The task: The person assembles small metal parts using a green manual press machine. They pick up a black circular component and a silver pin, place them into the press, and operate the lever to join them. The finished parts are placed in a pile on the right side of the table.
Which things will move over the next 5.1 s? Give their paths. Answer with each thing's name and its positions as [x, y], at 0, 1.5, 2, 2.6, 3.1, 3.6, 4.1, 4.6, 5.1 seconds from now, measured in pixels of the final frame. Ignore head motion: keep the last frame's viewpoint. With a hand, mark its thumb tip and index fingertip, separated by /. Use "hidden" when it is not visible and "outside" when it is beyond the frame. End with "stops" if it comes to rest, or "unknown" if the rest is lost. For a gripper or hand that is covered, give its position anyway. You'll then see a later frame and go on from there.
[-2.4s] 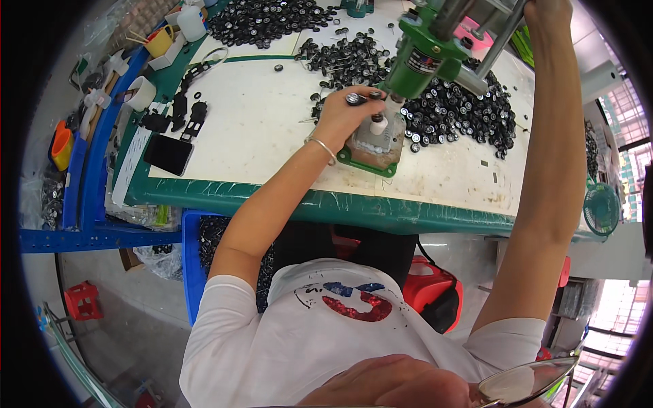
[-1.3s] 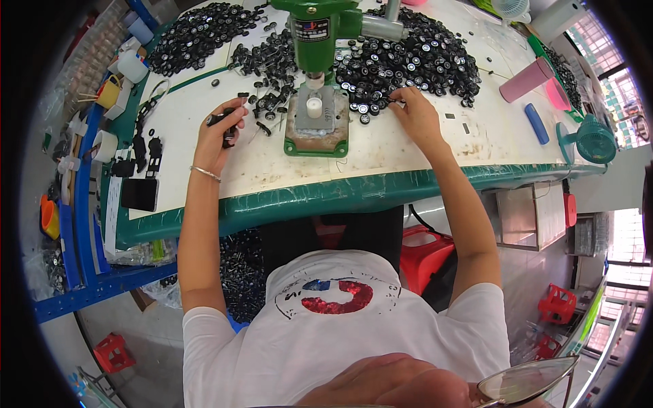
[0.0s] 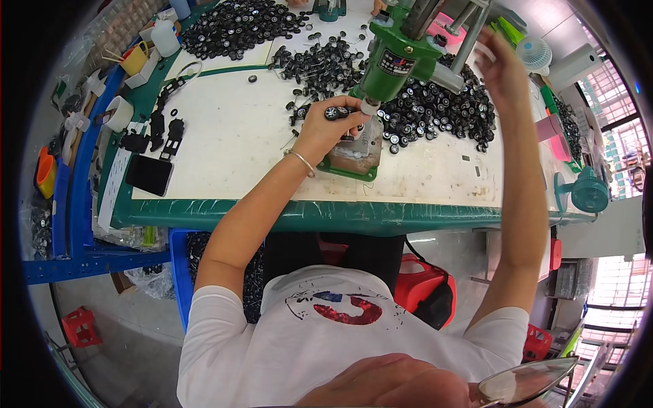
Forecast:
metal press lever: [470, 37] hidden hidden [467, 47] [471, 54] stops
bunch of black wheel-and-axle assemblies: [335, 113] [330, 116] [334, 113] [253, 125] [271, 122] [272, 116] [293, 122] [312, 114] [327, 111]
small black wheel: hidden hidden hidden hidden [417, 134] [419, 134] [373, 118] [357, 124] [355, 127]
black wheel with silver pin: hidden hidden hidden hidden [286, 127] [301, 113] [322, 121] [342, 113] [354, 112]
left hand: [367, 119]/[363, 113] [358, 121]/[356, 114] [363, 120]/[360, 106] [278, 128]/[277, 120] [282, 133]/[284, 124] [304, 123]/[302, 112] [324, 130]/[324, 118] [343, 123]/[344, 112] [355, 122]/[353, 109]

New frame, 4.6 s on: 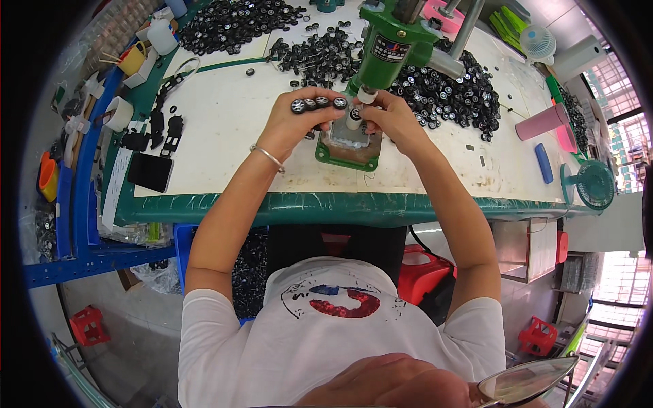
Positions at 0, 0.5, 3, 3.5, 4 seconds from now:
metal press lever: [466, 28] [466, 28] hidden [461, 31] [452, 41]
bunch of black wheel-and-axle assemblies: [309, 105] [324, 101] [332, 100] [235, 145] hidden
black wheel with silver pin: [340, 103] [351, 102] [355, 98] hidden hidden
left hand: [341, 113]/[341, 102] [353, 112]/[351, 99] [364, 110]/[358, 97] [252, 162]/[253, 151] [199, 226]/[198, 209]

